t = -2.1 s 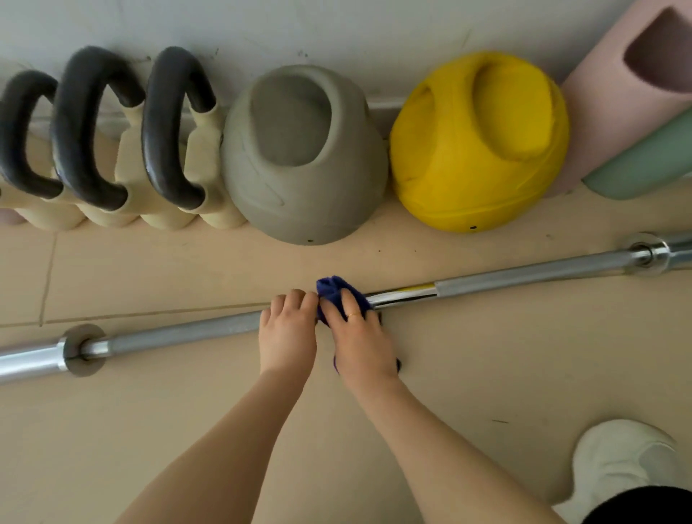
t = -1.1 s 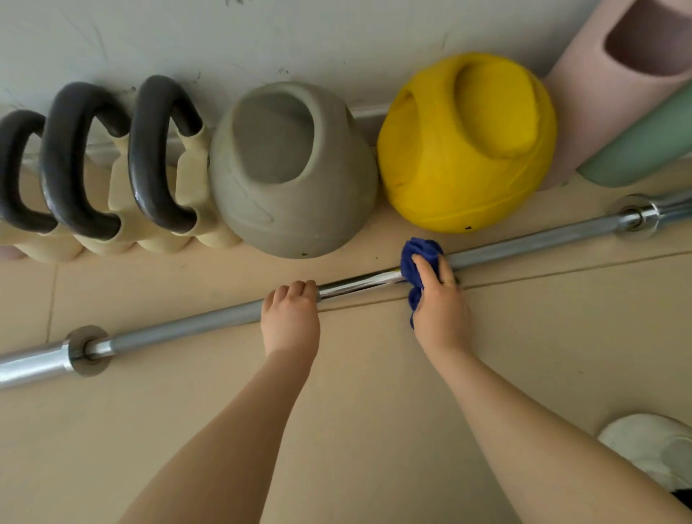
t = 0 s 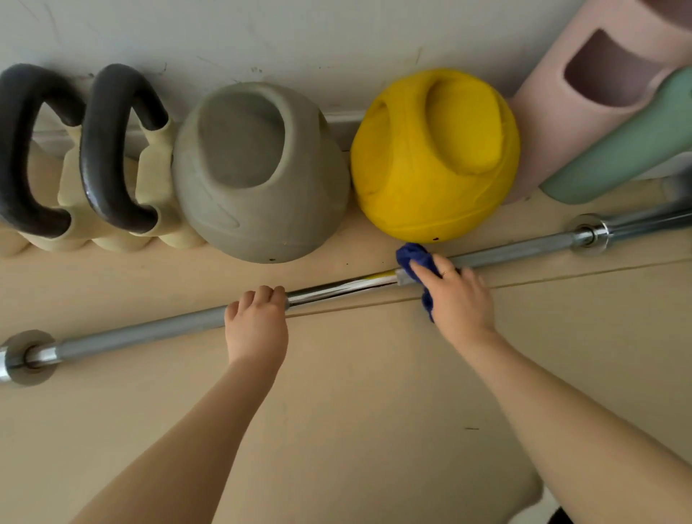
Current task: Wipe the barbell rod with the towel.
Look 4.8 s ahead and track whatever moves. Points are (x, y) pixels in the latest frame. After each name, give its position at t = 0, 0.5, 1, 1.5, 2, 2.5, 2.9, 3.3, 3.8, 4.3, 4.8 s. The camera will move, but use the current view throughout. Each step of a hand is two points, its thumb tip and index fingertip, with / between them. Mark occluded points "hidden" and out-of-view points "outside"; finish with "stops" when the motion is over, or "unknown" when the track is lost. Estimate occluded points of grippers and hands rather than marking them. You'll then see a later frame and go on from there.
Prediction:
blue towel: (417, 265) (434, 265) (551, 240) (461, 257) (469, 277) (399, 345) (492, 289) (557, 297) (387, 341) (285, 340) (259, 334)
steel barbell rod: (341, 288) (350, 290) (347, 287) (346, 288) (349, 316) (351, 326) (355, 319) (361, 323) (353, 327) (349, 322) (355, 320)
left hand: (260, 324)/(273, 297) (403, 314)/(423, 279) (405, 307)/(425, 278) (383, 293)/(394, 268) (395, 316)/(394, 298) (391, 303)/(382, 286) (398, 302)/(387, 282) (402, 340)/(402, 321) (364, 315)/(353, 298) (250, 354)/(248, 316) (241, 367)/(224, 352)
right hand: (437, 298)/(420, 267) (455, 293)/(442, 271) (565, 256)/(554, 222) (460, 273)/(448, 248) (486, 277)/(467, 265) (397, 305)/(391, 303) (501, 276)/(485, 271) (556, 268)/(540, 263) (377, 309)/(360, 306) (291, 339)/(279, 317) (267, 358)/(255, 318)

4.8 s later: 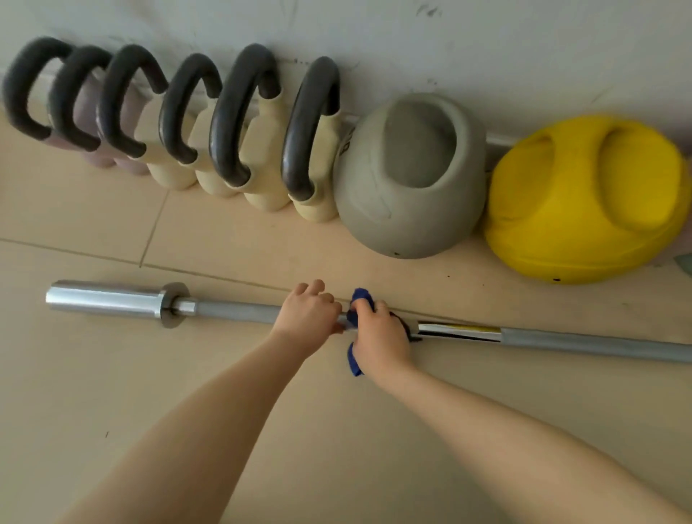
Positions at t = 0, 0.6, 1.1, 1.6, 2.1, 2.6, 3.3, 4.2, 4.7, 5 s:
blue towel: (360, 316) (338, 345) (367, 323) (394, 340) (375, 333) (365, 333) (322, 338) (232, 346) (194, 347) (177, 346)
steel barbell rod: (452, 331) (443, 327) (438, 328) (431, 341) (435, 339) (440, 339) (434, 340) (408, 352) (362, 352) (343, 357)
left hand: (339, 339)/(326, 321) (330, 316)/(333, 302) (328, 320)/(334, 302) (295, 329)/(299, 313) (288, 324)/(298, 316) (292, 323)/(296, 315) (285, 322)/(292, 301) (189, 335)/(187, 297) (177, 335)/(166, 280) (141, 339)/(133, 309)
right hand: (363, 338)/(360, 300) (342, 319)/(336, 302) (387, 335)/(387, 309) (397, 360)/(398, 330) (377, 354)/(372, 328) (375, 331)/(374, 314) (337, 331)/(334, 315) (243, 325)/(240, 313) (203, 317)/(200, 313) (181, 331)/(179, 316)

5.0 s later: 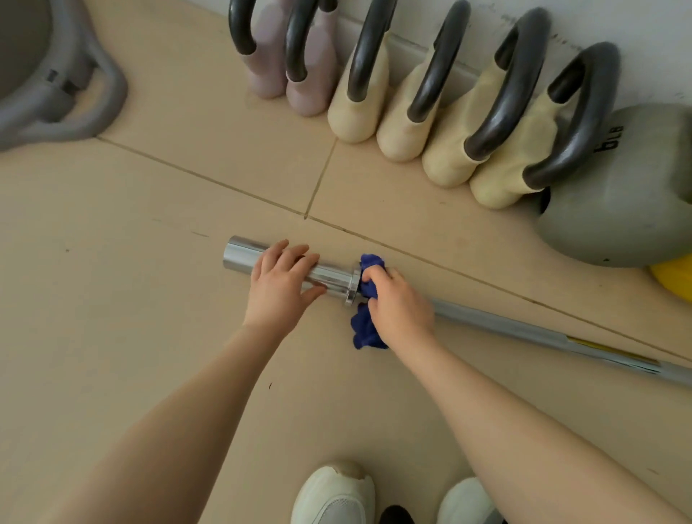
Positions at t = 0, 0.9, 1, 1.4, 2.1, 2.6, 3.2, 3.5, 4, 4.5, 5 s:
blue towel: (368, 308) (418, 320) (419, 321) (518, 333) (515, 330) (433, 302) (360, 276) (289, 249) (236, 241) (279, 262) (310, 249)
steel barbell rod: (613, 355) (629, 363) (631, 364) (631, 363) (627, 356) (631, 354) (576, 347) (566, 345) (298, 285) (538, 347) (551, 332)
left hand: (320, 293)/(312, 259) (350, 298)/(358, 266) (379, 305)/(403, 264) (424, 317)/(440, 302) (411, 315)/(429, 301) (386, 294)/(395, 273) (221, 272)/(228, 258) (208, 265)/(237, 253) (205, 263)/(231, 253) (201, 266)/(227, 259) (235, 260)/(234, 241)
right hand: (376, 293)/(368, 277) (428, 305)/(422, 287) (427, 307)/(415, 284) (524, 333)/(519, 316) (525, 325)/(515, 300) (438, 300)/(429, 281) (299, 258)/(289, 242) (270, 261)/(261, 241) (238, 243)/(216, 236) (304, 305)/(297, 310) (329, 286)/(330, 294)

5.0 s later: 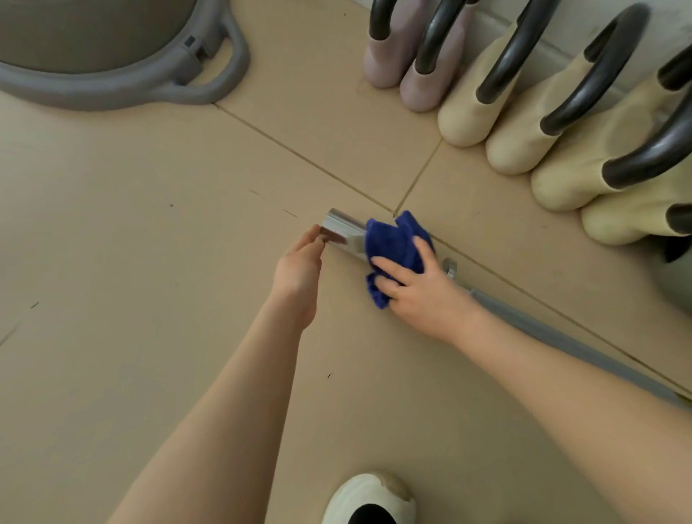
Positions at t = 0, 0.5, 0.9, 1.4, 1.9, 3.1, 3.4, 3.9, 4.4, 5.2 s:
blue towel: (395, 248) (388, 213) (427, 227) (389, 242) (365, 273) (474, 336) (496, 330) (511, 312) (504, 292) (548, 322)
steel barbell rod: (684, 404) outside outside (355, 225) (406, 306) outside outside outside outside outside
left hand: (323, 245)/(322, 226) (341, 187)/(359, 197) (319, 178)/(342, 184) (311, 194)/(329, 219) (312, 235)/(317, 243) (433, 308)/(465, 263) (417, 324)/(444, 274) (430, 303)/(454, 277) (460, 302)/(470, 291) (461, 290)/(476, 280)
right hand: (408, 291)/(405, 298) (371, 255)/(342, 234) (397, 271)/(391, 268) (387, 216)/(386, 204) (383, 241)/(384, 247) (501, 348)/(492, 316) (507, 334)/(502, 321) (510, 318)/(508, 304) (500, 297)/(505, 279) (566, 322)/(560, 294)

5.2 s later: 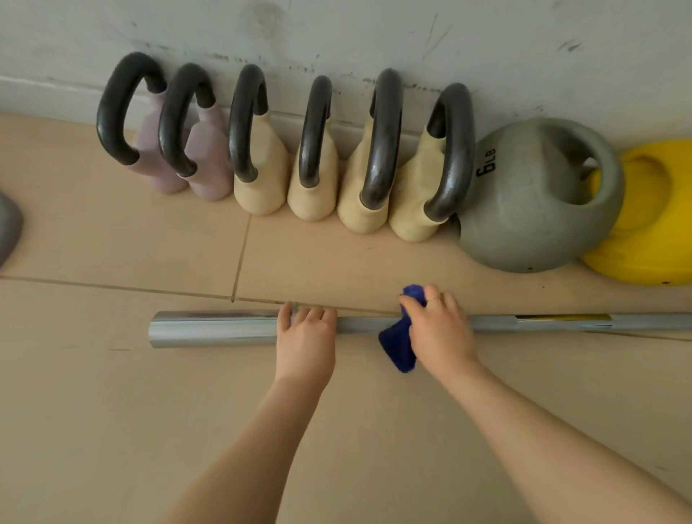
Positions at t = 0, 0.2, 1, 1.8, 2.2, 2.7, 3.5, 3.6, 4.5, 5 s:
blue towel: (402, 331) (404, 316) (503, 323) (504, 321) (499, 320) (431, 323) (341, 349) (324, 371) (368, 381) (426, 391)
steel barbell rod: (563, 322) (569, 324) (577, 320) (579, 316) (575, 316) (564, 316) (564, 329) (565, 343) (583, 381) (594, 397)
left hand: (316, 342)/(327, 326) (307, 361)/(326, 343) (377, 357)/(385, 321) (410, 314)/(411, 297) (403, 315)/(406, 297) (322, 360)/(324, 312) (303, 391)/(295, 340) (303, 401)/(301, 355) (311, 412)/(308, 340) (323, 424)/(320, 366)
right hand: (414, 324)/(401, 302) (407, 321)/(414, 298) (512, 326)/(511, 301) (517, 327)/(515, 297) (510, 326)/(506, 304) (443, 316)/(439, 305) (346, 347)/(341, 334) (333, 361)/(328, 345) (383, 363)/(387, 353) (430, 365)/(434, 362)

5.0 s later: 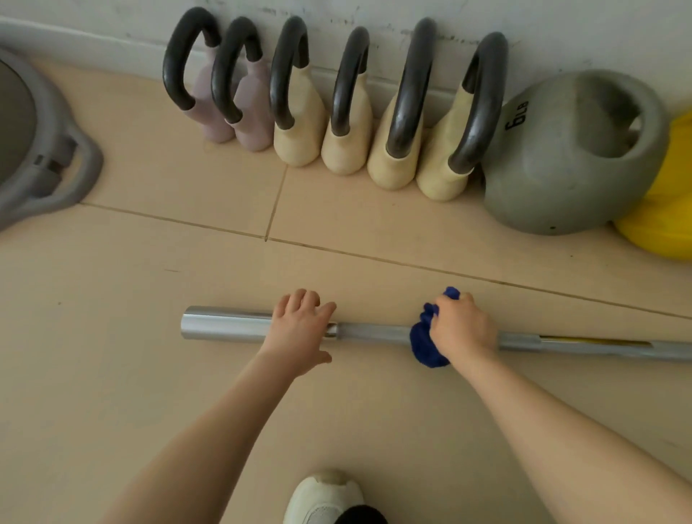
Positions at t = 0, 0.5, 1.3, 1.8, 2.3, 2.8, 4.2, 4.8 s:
blue towel: (431, 333) (501, 366) (511, 361) (539, 325) (540, 318) (491, 296) (381, 261) (349, 245)
steel barbell rod: (595, 346) (610, 379) (609, 374) (604, 332) (605, 316) (595, 293) (579, 279) (568, 259)
left hand: (334, 347)/(336, 298) (378, 368)/(376, 348) (373, 360)/(372, 332) (362, 343)/(362, 325) (345, 314)/(364, 294) (344, 289)/(353, 250) (312, 310)/(311, 259) (314, 287)/(318, 254)
right hand: (438, 309)/(443, 309) (521, 349)/(522, 348) (516, 351)/(516, 338) (544, 321)/(548, 305) (542, 313)/(542, 295) (497, 286)/(499, 267) (376, 270)/(380, 250) (342, 262)/(341, 239)

